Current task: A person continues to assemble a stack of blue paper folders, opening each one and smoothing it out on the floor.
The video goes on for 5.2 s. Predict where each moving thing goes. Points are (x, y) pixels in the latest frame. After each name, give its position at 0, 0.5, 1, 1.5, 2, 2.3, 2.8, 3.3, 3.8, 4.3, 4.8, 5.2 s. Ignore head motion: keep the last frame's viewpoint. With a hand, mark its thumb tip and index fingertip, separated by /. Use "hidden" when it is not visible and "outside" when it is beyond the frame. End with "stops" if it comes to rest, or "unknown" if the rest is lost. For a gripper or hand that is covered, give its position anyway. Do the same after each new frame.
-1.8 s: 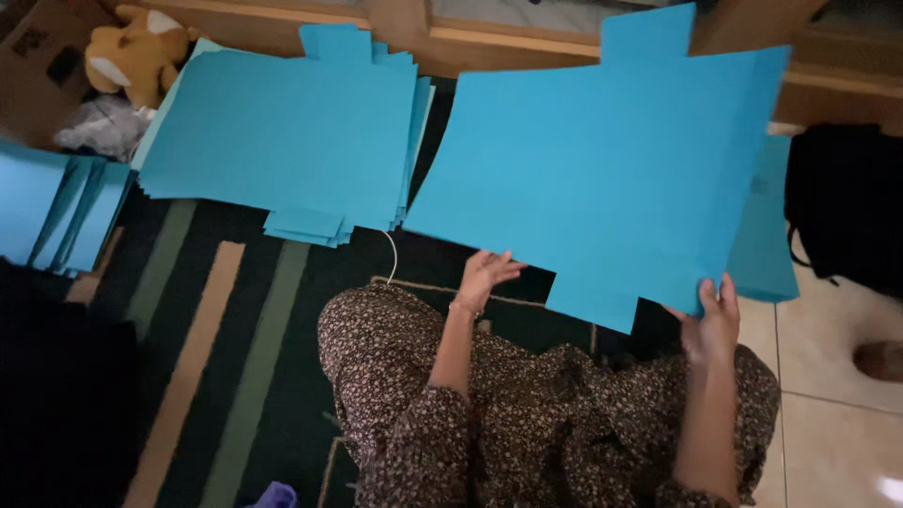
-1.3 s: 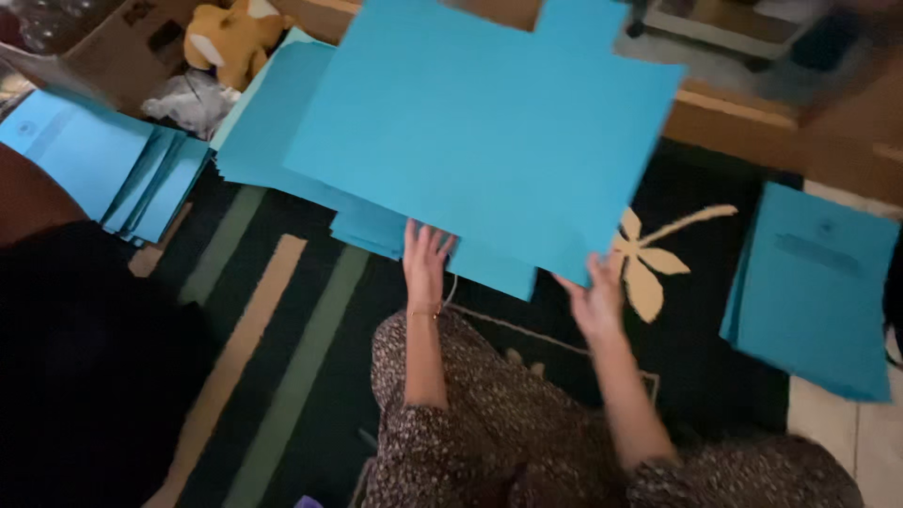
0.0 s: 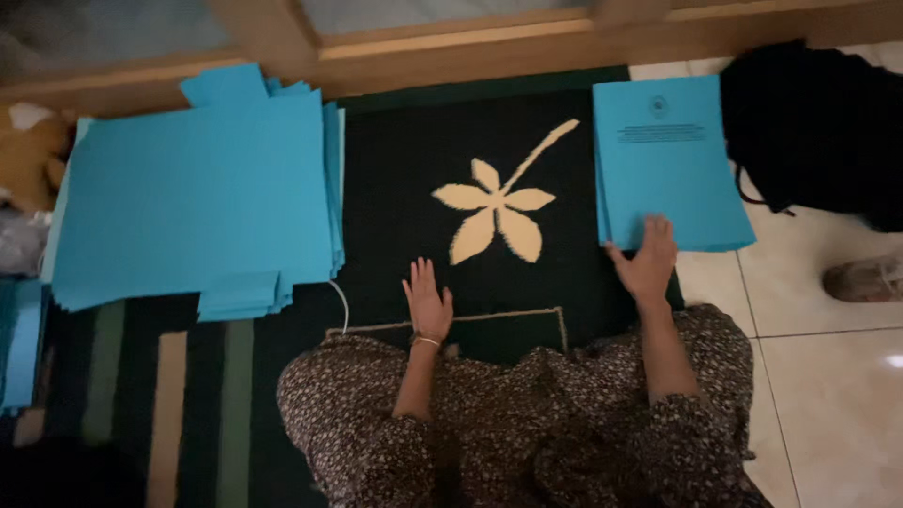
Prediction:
blue paper folder: (669, 161) (601, 179) (525, 226) (522, 232) (520, 224) (509, 230) (457, 231) (458, 231) (465, 237) stops
left hand: (444, 287)/(429, 259) (458, 289)/(444, 262) (463, 286)/(452, 264) (522, 321)/(503, 279) (494, 298)/(494, 274) (449, 299)/(450, 292) (431, 319)/(397, 333) (484, 231)/(463, 209) (476, 178)/(461, 157) (488, 287)/(471, 261) (476, 186)/(464, 163) (480, 221)/(465, 198)
right hand: (604, 245)/(648, 216) (559, 262)/(550, 243) (496, 300)/(497, 284) (582, 263)/(590, 256) (636, 238)/(580, 231) (626, 239)/(578, 233) (576, 244)/(581, 229) (545, 249)/(563, 225) (547, 253)/(566, 226) stops

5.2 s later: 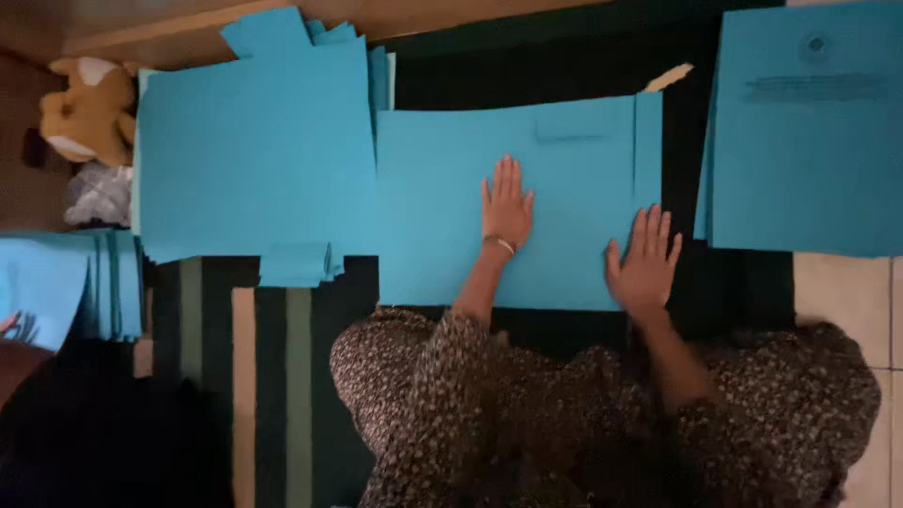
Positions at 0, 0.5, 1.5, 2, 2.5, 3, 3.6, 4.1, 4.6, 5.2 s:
left hand: (531, 191)/(516, 162) (533, 286)/(513, 255) (528, 200)/(515, 169) (519, 267)/(502, 236) (511, 261)/(497, 232) stops
right hand: (613, 241)/(642, 209) (614, 244)/(642, 212) (613, 240)/(641, 209) (570, 231)/(581, 198) (523, 107)/(544, 68) (530, 118)/(558, 83) (513, 134)/(542, 93) (521, 94)/(556, 63) (585, 215)/(624, 179) (602, 129)/(645, 88)

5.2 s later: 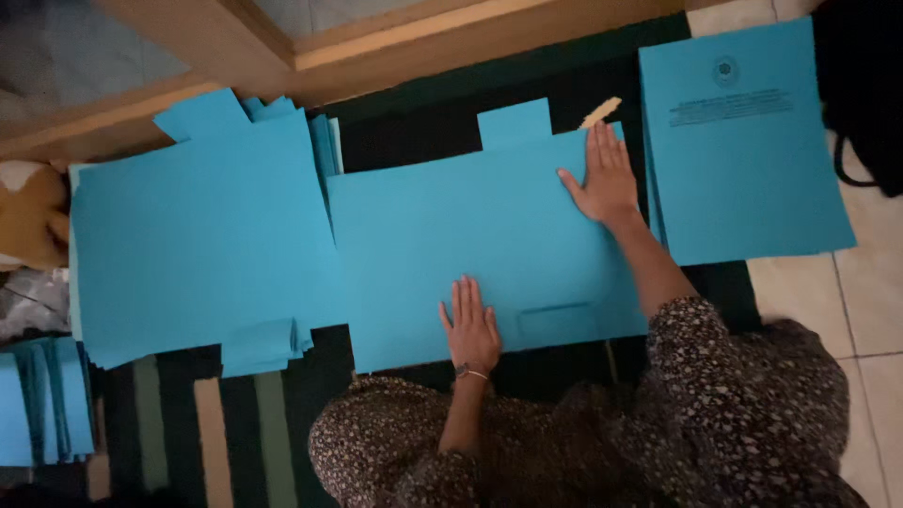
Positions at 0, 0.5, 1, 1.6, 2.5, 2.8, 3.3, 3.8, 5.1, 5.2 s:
left hand: (489, 307)/(475, 279) (490, 308)/(475, 280) (491, 308)/(476, 280) (493, 311)/(476, 284) (537, 381)/(489, 309) (537, 383)/(488, 309) (525, 331)/(489, 298) (634, 322)/(601, 281) (451, 328)/(417, 307) (434, 331)/(399, 311)
right hand: (557, 171)/(589, 128) (576, 249)/(603, 207) (563, 165)/(587, 123) (590, 292)/(606, 250) (499, 334)/(510, 284) (499, 287)/(517, 243) (595, 276)/(612, 237) (599, 274)/(620, 237) (631, 285)/(673, 257) (632, 284)/(647, 267)

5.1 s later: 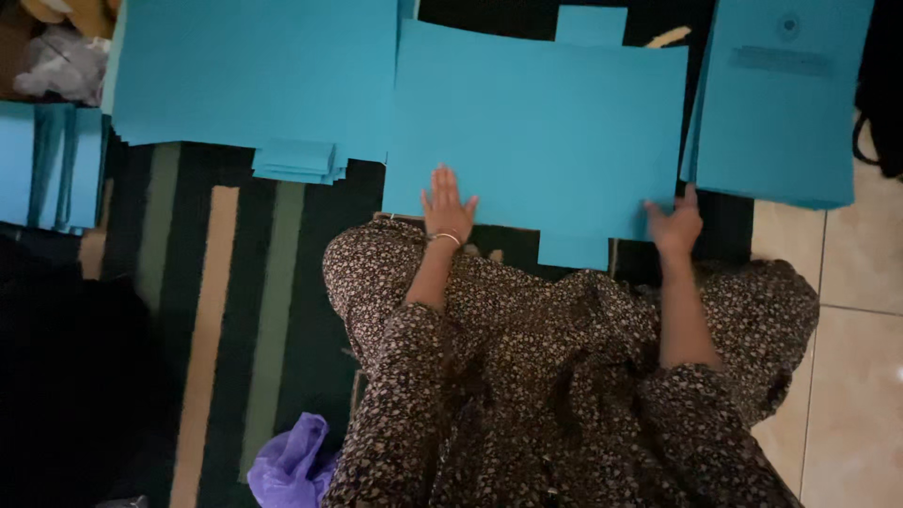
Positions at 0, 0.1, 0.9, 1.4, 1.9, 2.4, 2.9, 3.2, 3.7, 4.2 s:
blue paper folder: (536, 134) (534, 133) (558, 64) (279, 24) (264, 59) (256, 52) stops
blue paper folder: (780, 93) (780, 93) (780, 93) (780, 93) (780, 93) (780, 93) (758, 102) (675, 124) (595, 145) (593, 146)
left hand: (477, 196)/(451, 170) (460, 195)/(432, 170) (456, 175)/(400, 171) (286, 145)/(253, 161) (319, 158)/(278, 186) (437, 172)/(378, 161) (481, 191)/(447, 169) stops
right hand: (646, 202)/(691, 184) (649, 198)/(665, 190) (675, 177)/(688, 165) (411, 91)/(424, 78) (406, 127)/(426, 101) (672, 157)/(681, 148) (662, 185)/(675, 155) (604, 193)/(600, 171) (554, 203)/(564, 184) (607, 211)/(666, 202)

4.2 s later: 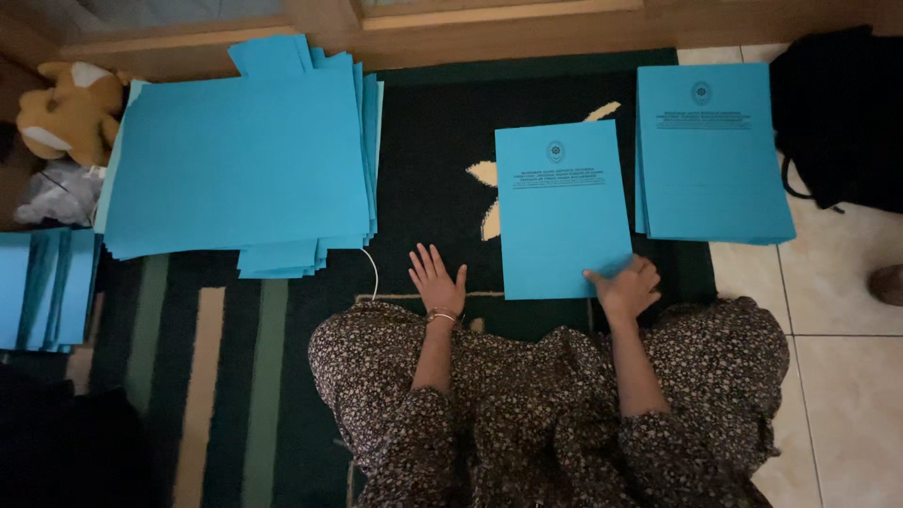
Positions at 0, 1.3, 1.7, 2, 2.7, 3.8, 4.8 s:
blue paper folder: (563, 210) (498, 221) (499, 229) (499, 243) (503, 232) (494, 236) (499, 228)
left hand: (465, 266)/(431, 245) (403, 246)/(371, 222) (525, 250)/(500, 221) (512, 176)/(495, 152) (518, 277)/(498, 250) (504, 161)/(487, 138) (515, 285)/(497, 254)
right hand: (585, 271)/(638, 256) (573, 242)/(586, 216) (574, 233)/(593, 206) (571, 233)/(591, 201) (578, 234)/(596, 207) (575, 224)/(592, 198) (500, 221)/(528, 181)

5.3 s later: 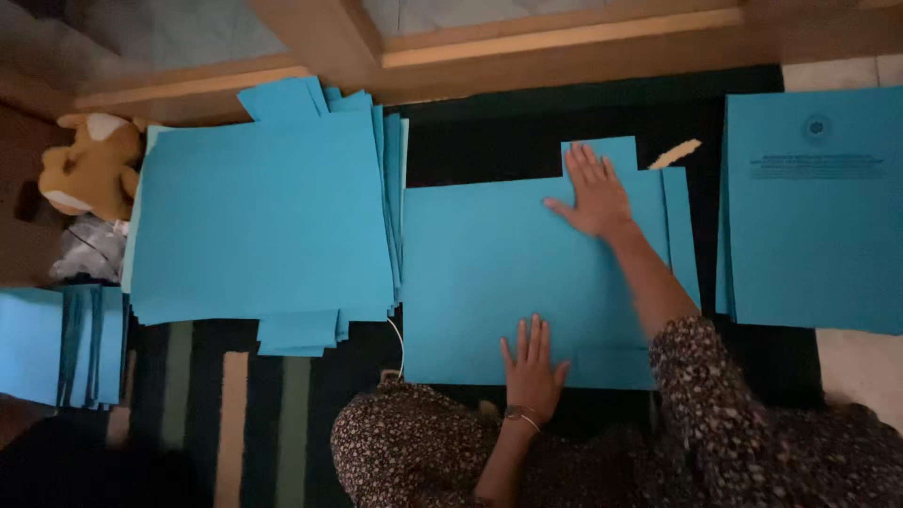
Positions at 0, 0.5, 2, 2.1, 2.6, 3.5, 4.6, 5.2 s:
blue paper folder: (545, 279) (545, 279) (562, 281) (559, 280) (557, 283) (557, 279) (563, 281) (561, 288)
left hand: (571, 360)/(545, 321) (567, 358)/(546, 321) (568, 355)/(546, 318) (569, 357)/(545, 318) (569, 356)/(546, 319) (570, 360)/(547, 321) (571, 359)/(546, 319) (551, 379)/(530, 335)
right hand: (545, 199)/(567, 149) (559, 214)/(591, 174) (634, 258)/(683, 223) (638, 239)/(684, 203) (651, 215)/(689, 177) (657, 311)/(681, 275) (638, 287)/(659, 237) (630, 403)/(638, 324)

